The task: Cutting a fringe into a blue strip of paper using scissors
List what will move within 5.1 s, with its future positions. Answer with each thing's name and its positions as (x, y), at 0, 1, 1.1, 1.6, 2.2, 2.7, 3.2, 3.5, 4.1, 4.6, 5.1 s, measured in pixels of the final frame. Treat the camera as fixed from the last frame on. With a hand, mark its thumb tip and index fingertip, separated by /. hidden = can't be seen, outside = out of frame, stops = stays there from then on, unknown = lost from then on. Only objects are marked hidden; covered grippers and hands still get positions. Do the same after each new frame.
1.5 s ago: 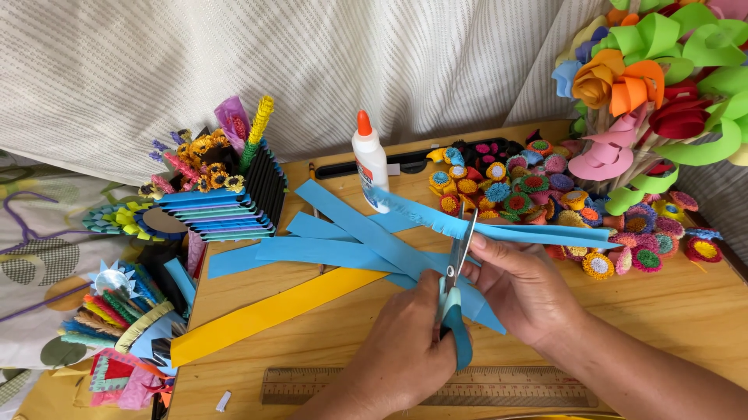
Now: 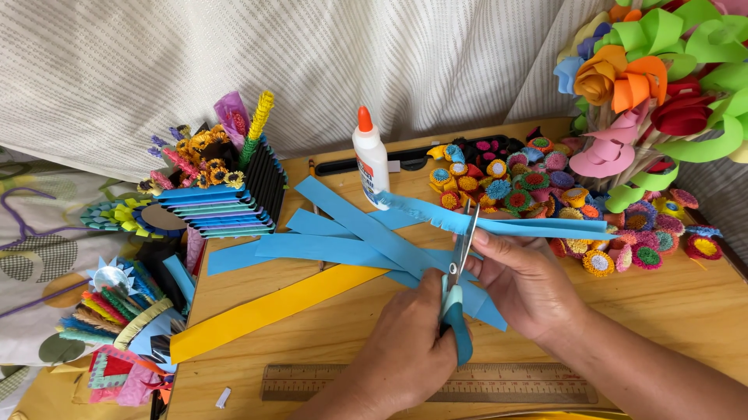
right hand: (475, 237)/(470, 226) (477, 236)/(477, 227) (478, 235)/(476, 225) (476, 237)/(476, 228) (477, 236)/(471, 225) (478, 236)/(476, 226) (478, 235)/(477, 221) (476, 238)/(475, 225) (476, 235)/(476, 221) (476, 233)/(470, 218) (478, 234)/(468, 210)

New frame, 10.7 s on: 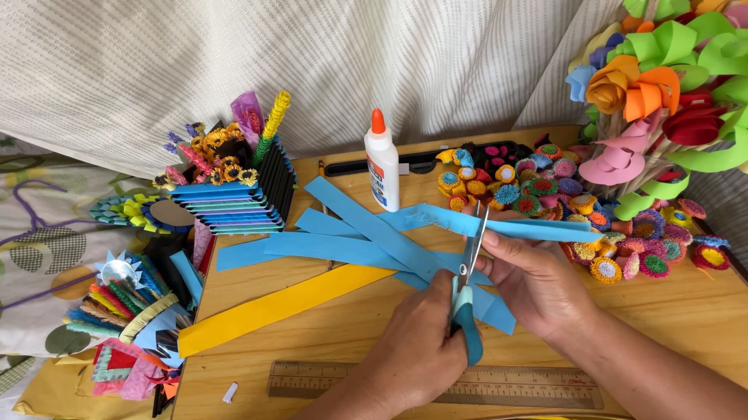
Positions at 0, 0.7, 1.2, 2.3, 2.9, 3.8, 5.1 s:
left hand: (462, 326)/(459, 309) (460, 327)/(457, 311) (461, 330)/(458, 312) (452, 323)/(452, 307) (459, 329)/(456, 312) (457, 333)/(460, 297) (486, 343)/(467, 319)
right hand: (487, 237)/(487, 222) (487, 237)/(481, 224) (486, 238)/(485, 230) (489, 235)/(483, 219) (487, 237)/(488, 225) (502, 230)/(509, 216) (515, 252)/(514, 231)

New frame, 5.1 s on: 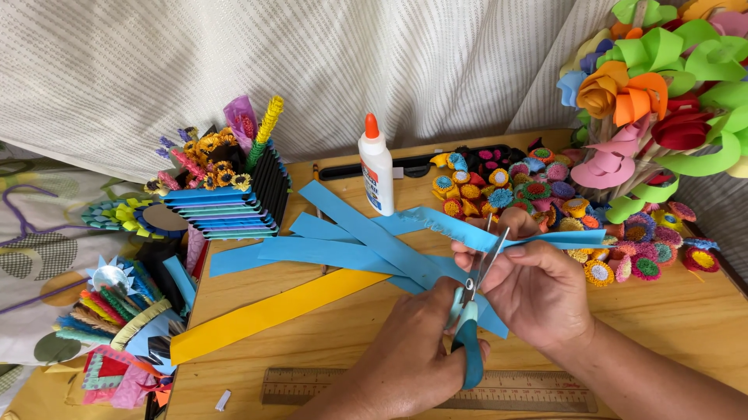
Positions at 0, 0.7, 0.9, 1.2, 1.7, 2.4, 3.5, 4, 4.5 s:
left hand: (480, 348)/(462, 324) (478, 344)/(461, 318) (477, 345)/(460, 318) (477, 343)/(460, 319) (476, 343)/(458, 315) (473, 342)/(463, 312) (463, 342)/(460, 314) (460, 338)/(460, 316) (459, 336)/(457, 319)

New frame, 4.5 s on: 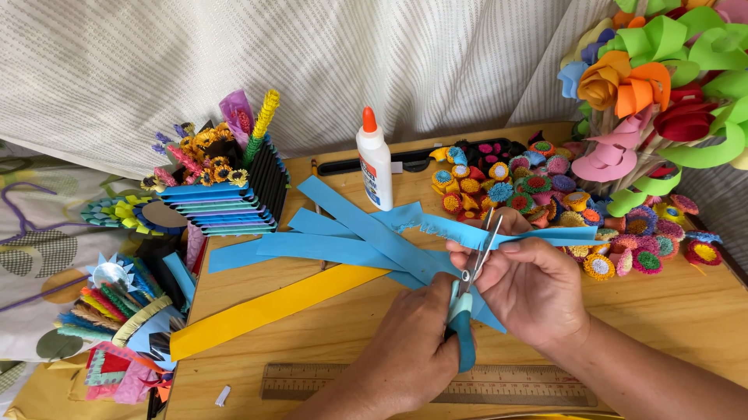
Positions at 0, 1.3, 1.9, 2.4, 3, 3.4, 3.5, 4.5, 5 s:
teal-handled scissors: (463, 287) (457, 284) (453, 281) stops
left hand: (458, 332)/(456, 314) (453, 337)/(452, 299) (451, 334)/(450, 301) stops
right hand: (504, 252)/(503, 236) (499, 235)/(509, 227) (493, 234)/(509, 232) stops

